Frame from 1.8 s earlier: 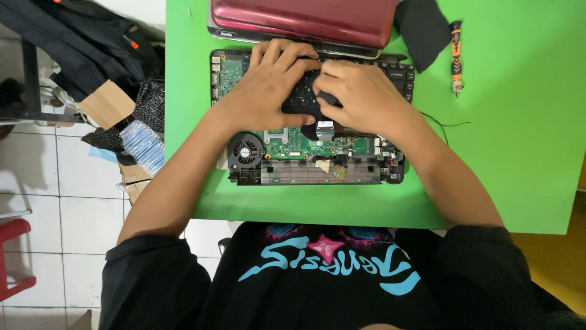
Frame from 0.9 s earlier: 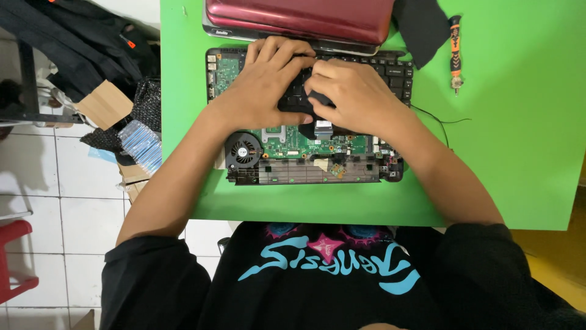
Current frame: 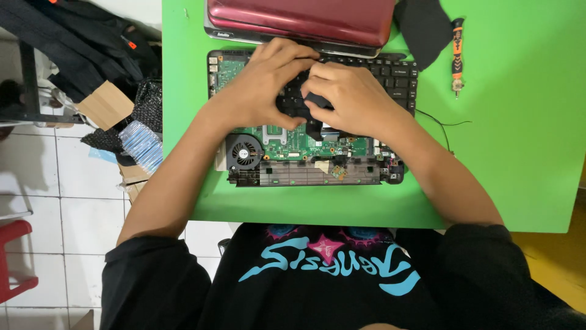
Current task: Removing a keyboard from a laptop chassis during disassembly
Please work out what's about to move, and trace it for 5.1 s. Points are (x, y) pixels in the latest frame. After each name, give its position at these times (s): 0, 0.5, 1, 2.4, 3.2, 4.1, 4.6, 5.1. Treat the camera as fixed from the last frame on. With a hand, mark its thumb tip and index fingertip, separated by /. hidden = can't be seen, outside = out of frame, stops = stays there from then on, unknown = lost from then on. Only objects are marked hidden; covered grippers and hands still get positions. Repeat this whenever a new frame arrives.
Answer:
black laptop keyboard: (331, 88) (337, 90) (335, 88) (333, 89) (334, 89) (342, 89) (343, 89) (348, 89)
left hand: (304, 123)/(318, 67) (311, 125)/(323, 67) (308, 123)/(322, 66) (306, 121)/(321, 64) (302, 126)/(319, 50) (297, 121)/(315, 51) stops

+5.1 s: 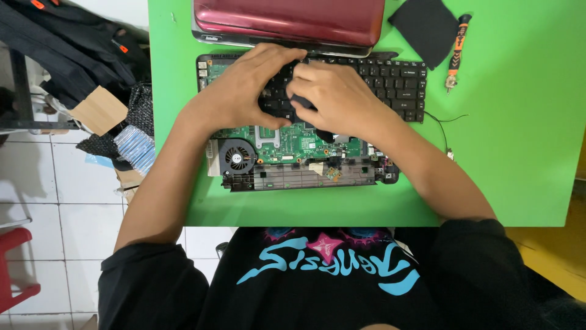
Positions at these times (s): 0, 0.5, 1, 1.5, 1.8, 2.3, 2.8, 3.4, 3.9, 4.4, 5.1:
small wadded black cloth: (302, 102) (303, 104) (308, 103) (301, 103) (301, 101) (298, 99) (293, 100) (289, 106) (291, 101) (297, 99) (307, 95)
left hand: (287, 124)/(304, 55) (286, 124)/(303, 56) (279, 129)/(292, 62) (278, 127)/(288, 67) stops
right hand: (293, 102)/(296, 96) (293, 105)/(294, 98) (300, 107)/(300, 104) (292, 104)/(293, 99) (291, 103)/(293, 97) (286, 101)/(291, 95) (283, 103)/(285, 94) (279, 107)/(283, 102) (281, 101)/(289, 97) (287, 101)/(296, 93) (297, 98)/(306, 92)

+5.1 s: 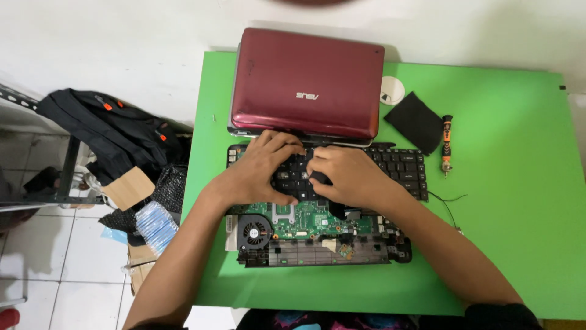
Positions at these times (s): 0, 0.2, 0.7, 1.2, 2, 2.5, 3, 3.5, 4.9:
small wadded black cloth: (320, 178) (318, 185) (319, 177) (322, 184) (298, 188) (279, 188) (300, 193) (286, 193) (306, 201)
left hand: (296, 208)/(302, 155) (296, 207)/(302, 155) (296, 208)/(302, 156) (295, 207)/(301, 157) (285, 207)/(299, 153) (282, 207)/(300, 152) (285, 208)/(300, 154) (276, 183)/(300, 155) (283, 180)/(300, 156)
right hand: (311, 180)/(319, 176) (308, 188)/(316, 185) (309, 179)/(319, 174) (312, 191)/(318, 184) (291, 191)/(297, 184) (277, 191)/(280, 183) (299, 196)/(297, 192) (284, 195)/(286, 191) (299, 204)/(298, 196)

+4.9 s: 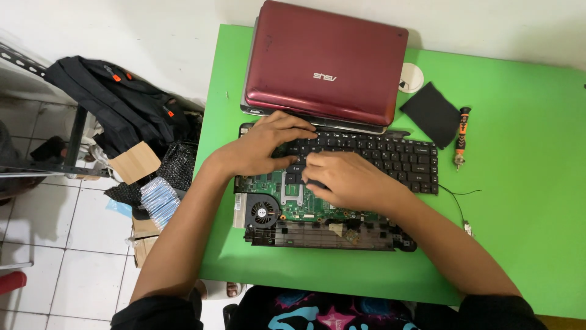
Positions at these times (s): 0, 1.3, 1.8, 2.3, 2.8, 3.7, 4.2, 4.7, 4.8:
small wadded black cloth: (317, 184) (327, 172) (333, 176) (328, 182) (325, 179) (333, 179) stops
left hand: (295, 161)/(313, 139) (305, 170)/(311, 147) (305, 169)/(314, 148) (306, 169)/(313, 148) (305, 169)/(313, 148) (306, 170)/(319, 157) (313, 189)/(315, 159) stops
right hand: (309, 187)/(308, 179) (322, 176)/(318, 165) (329, 180)/(328, 171) (325, 184)/(321, 177) (320, 181)/(317, 173) (330, 183)/(325, 172) (330, 179)/(326, 168) stops

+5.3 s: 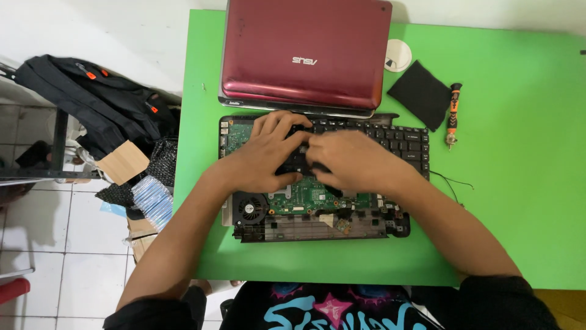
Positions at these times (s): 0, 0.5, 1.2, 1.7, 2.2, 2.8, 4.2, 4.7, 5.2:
small wadded black cloth: (320, 168) (337, 165) (332, 164) (338, 164) (331, 169) (353, 167) (353, 155) (359, 165) (347, 165)
left hand: (304, 178)/(306, 148) (302, 180)/(310, 144) (300, 180)/(311, 145) (300, 180)/(311, 143) (300, 180)/(313, 142) (319, 166)/(320, 138) (328, 178)/(329, 139) stops
right hand: (316, 171)/(313, 164) (334, 173)/(333, 165) (328, 166)/(330, 164) (334, 167)/(335, 162) (325, 172)/(316, 160) (345, 169)/(345, 161) (343, 155)/(342, 149) (350, 171)/(342, 162) (339, 170)/(332, 161)

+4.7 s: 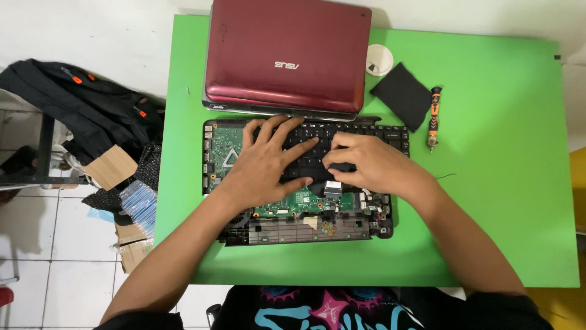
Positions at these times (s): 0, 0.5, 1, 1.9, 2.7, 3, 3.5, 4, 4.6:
small wadded black cloth: (342, 168) (329, 168) (343, 167) (353, 164) (360, 166) (345, 165) (355, 164) (351, 164) (364, 147)
left hand: (310, 180)/(311, 144) (309, 181)/(312, 145) (310, 183)/(314, 145) (309, 183)/(316, 145) (309, 181)/(315, 144) (309, 182)/(317, 144) (310, 180)/(324, 152) (308, 180)/(321, 153) (297, 168)/(301, 146)
right hand: (332, 173)/(325, 165) (321, 172)/(315, 164) (334, 172)/(326, 163) (345, 171)/(338, 160) (353, 174)/(345, 164) (338, 169)/(330, 160) (350, 170)/(343, 162) (344, 169)/(335, 161) (350, 153)/(349, 146)

